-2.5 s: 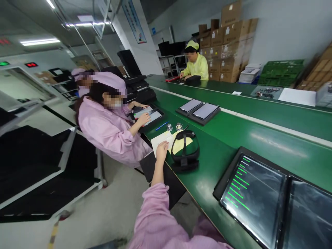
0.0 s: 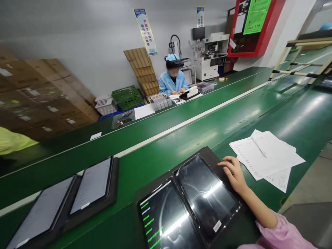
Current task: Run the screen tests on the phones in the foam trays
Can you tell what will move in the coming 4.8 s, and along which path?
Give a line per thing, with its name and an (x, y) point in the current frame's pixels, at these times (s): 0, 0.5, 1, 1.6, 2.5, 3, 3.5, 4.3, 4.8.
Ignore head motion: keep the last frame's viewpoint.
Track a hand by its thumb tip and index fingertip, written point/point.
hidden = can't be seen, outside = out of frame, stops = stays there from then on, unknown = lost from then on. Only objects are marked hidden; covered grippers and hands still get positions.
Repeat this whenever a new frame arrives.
clear pen: (258, 146) (258, 146) (259, 141) (227, 188) (220, 174) (219, 177) stops
right hand: (225, 167)/(218, 165) (232, 159)/(226, 158) (258, 145)/(258, 138) (219, 185)/(218, 182) (209, 172)/(215, 178) (205, 181)/(216, 183) stops

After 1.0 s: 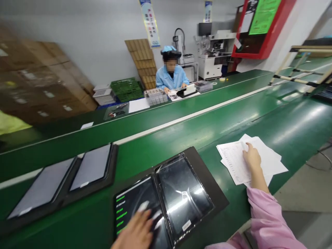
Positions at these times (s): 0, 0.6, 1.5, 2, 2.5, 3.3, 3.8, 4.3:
clear pen: (245, 146) (198, 191) (194, 177) (193, 179) stops
left hand: (149, 212)/(150, 202) (173, 185)/(184, 187) (162, 169)/(165, 164) (151, 171)/(158, 172) stops
right hand: (244, 150)/(246, 143) (194, 187)/(194, 184) (186, 173)/(192, 179) (182, 181)/(193, 184) (183, 182)/(193, 186) stops

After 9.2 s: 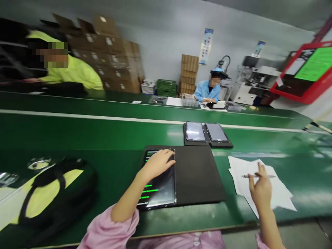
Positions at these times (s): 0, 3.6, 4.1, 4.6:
black foam tray: (183, 176) (177, 130) (189, 125) (189, 125)
black tablet: (158, 178) (167, 124) (175, 123) (175, 123)
black foam tray: (206, 134) (233, 133) (210, 146) (180, 171)
black tablet: (195, 132) (220, 130) (189, 142) (160, 169)
black tablet: (217, 133) (240, 130) (225, 141) (199, 165)
left hand: (176, 162)/(178, 156) (199, 139)/(194, 137) (172, 142)/(171, 140) (124, 172)/(125, 161)
right hand: (246, 170)/(246, 169) (240, 135)/(240, 136) (215, 165)/(217, 166) (203, 192)/(199, 206)

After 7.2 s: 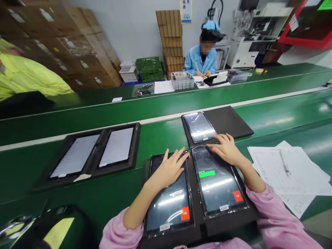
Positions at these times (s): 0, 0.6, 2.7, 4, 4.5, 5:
black tablet: (168, 193) (168, 193) (169, 177) (168, 193) stops
black tablet: (218, 180) (218, 180) (217, 173) (218, 188) stops
left hand: (184, 165)/(190, 154) (183, 171)/(183, 165) (170, 164)/(172, 152) unknown
right hand: (212, 145)/(207, 145) (218, 149)/(214, 154) (213, 148)/(217, 141) unknown

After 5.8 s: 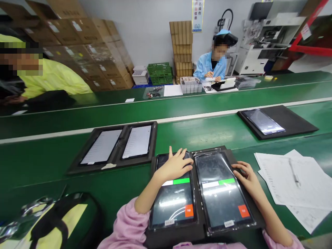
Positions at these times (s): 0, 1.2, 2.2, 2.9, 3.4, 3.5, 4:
left hand: (191, 165)/(192, 165) (153, 200)/(156, 178) (193, 163)/(192, 159) (191, 158)/(192, 158) (188, 159)/(191, 158) (191, 158)/(192, 157) (148, 185)/(150, 173)
right hand: (234, 170)/(231, 167) (222, 206)/(215, 204) (230, 163)/(227, 159) (230, 162)/(234, 154) (230, 162)/(233, 154) (230, 162)/(233, 154) (245, 184)/(240, 175)

